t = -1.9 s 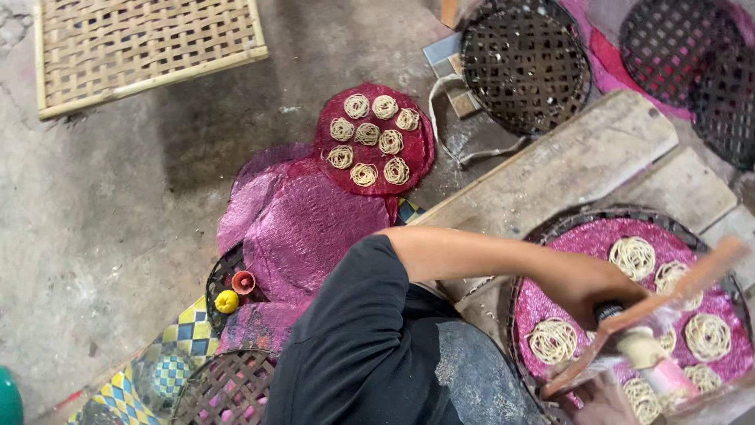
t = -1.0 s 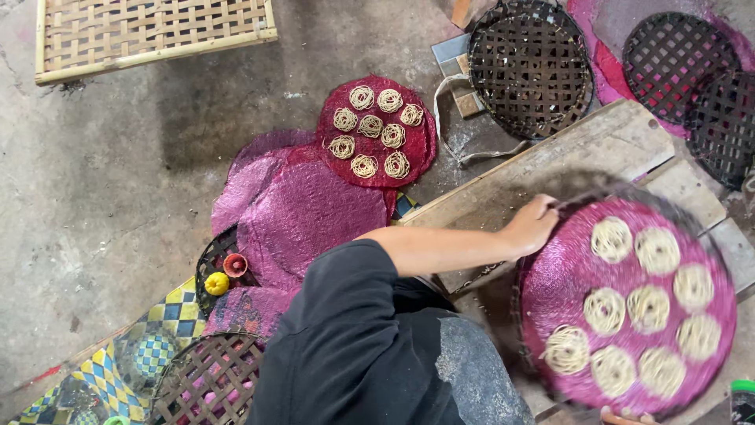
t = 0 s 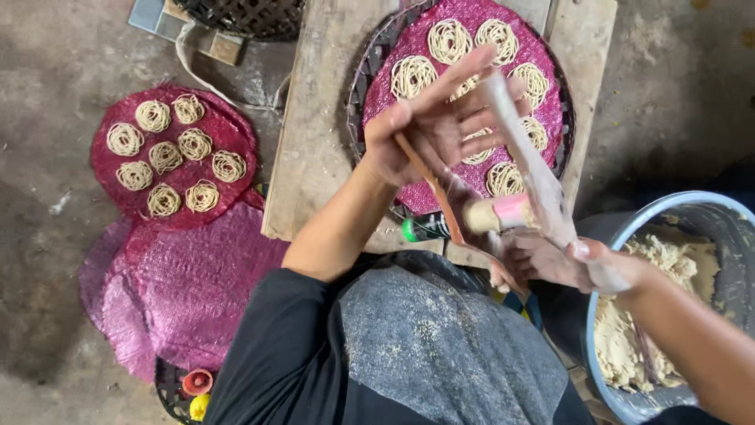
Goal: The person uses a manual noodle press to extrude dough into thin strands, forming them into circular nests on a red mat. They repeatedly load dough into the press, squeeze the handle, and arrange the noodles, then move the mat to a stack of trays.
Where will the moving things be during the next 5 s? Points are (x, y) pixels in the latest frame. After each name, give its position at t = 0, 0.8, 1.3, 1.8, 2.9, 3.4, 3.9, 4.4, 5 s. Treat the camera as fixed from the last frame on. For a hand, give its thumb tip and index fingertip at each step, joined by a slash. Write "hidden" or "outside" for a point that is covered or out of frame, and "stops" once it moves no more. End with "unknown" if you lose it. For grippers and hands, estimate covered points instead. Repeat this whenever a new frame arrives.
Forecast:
wooden noodle press: (510, 207) (498, 167) (500, 159) (505, 145) (513, 184) (517, 185) (535, 186) (617, 201) (568, 212)
coiled noodle nest: hidden hidden hidden hidden hidden (460, 204) (460, 204) (464, 211) (525, 250)
left hand: (399, 104)/(493, 48) (393, 61)/(424, 59) (395, 55)/(426, 56) (411, 85)/(449, 109) (425, 72)/(460, 88) (423, 72)/(459, 90) (462, 105)/(474, 96) (461, 237)/(473, 182) (635, 284)/(705, 286)
right hand: (576, 240)/(504, 233) (557, 186)/(510, 203) (550, 184)/(517, 215) (560, 177)/(548, 173) (558, 221)/(544, 220) (567, 220)/(536, 231) (584, 229)/(552, 219) (656, 266)/(580, 214) outside/(702, 327)

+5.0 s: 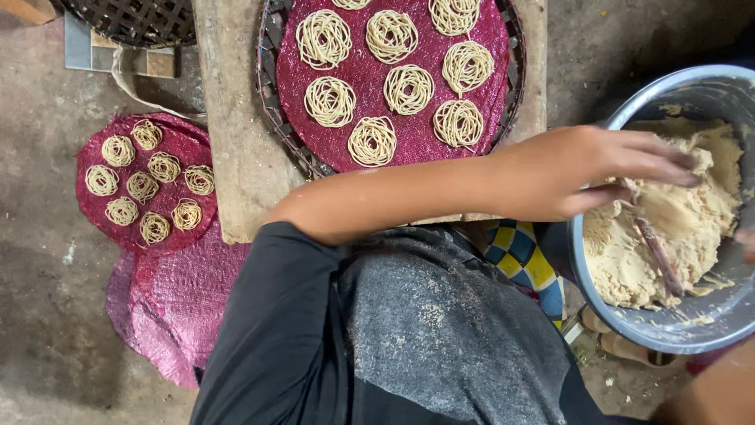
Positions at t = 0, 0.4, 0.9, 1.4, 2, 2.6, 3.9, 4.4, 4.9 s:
wooden noodle press: (537, 136) (504, 153) (458, 124) (467, 121) (479, 105) (653, 61) (631, 53) (604, 68) (628, 56)
round pink mesh mat: (183, 295) (183, 295) (183, 295) (183, 295) (183, 295) (183, 295) (183, 295) (174, 256) (322, 5)
coiled noodle nest: (504, 189) (560, 209) (644, 240) (644, 240) (644, 240) hidden hidden hidden hidden
left hand: (625, 197)/(703, 181) (375, 29)/(475, 13) (321, 37)/(361, 53) (325, 34)/(368, 53) (405, 86)/(438, 101) (165, 157)/(167, 155) (253, 239)/(200, 254) (159, 247)/(158, 249) (363, 46)/(395, 26)
right hand: outside/(722, 225) (559, 166)/(513, 180) (508, 136)/(510, 184) (507, 131)/(528, 183) (525, 129)/(519, 136) (639, 116)/(603, 97) (637, 123)/(603, 88) (598, 136)/(570, 89) (615, 129)/(593, 73)

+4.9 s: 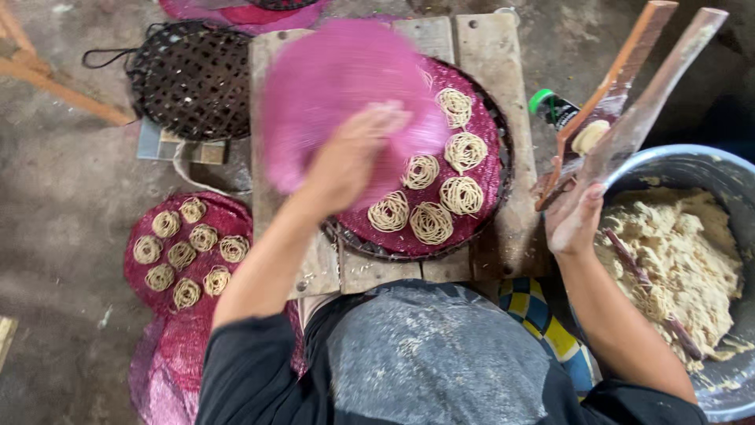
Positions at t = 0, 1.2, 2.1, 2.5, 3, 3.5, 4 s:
wooden noodle press: (602, 136) (386, 139) (391, 123) (400, 115) (376, 120) (368, 96) (359, 84)
round pink mesh mat: (348, 109) (420, 152) stops
left hand: (379, 134)/(404, 119) (252, 112)/(292, 112) (271, 95)/(301, 94) (337, 126)/(365, 125) (246, 87)/(287, 81) (257, 79)/(286, 87) (249, 65)/(275, 71)
right hand: (601, 194)/(576, 149) (427, 145)/(460, 170) (429, 124)/(462, 139) (433, 125)/(446, 128) (421, 114)/(445, 150) (390, 93)/(420, 107) (398, 80)/(422, 87)

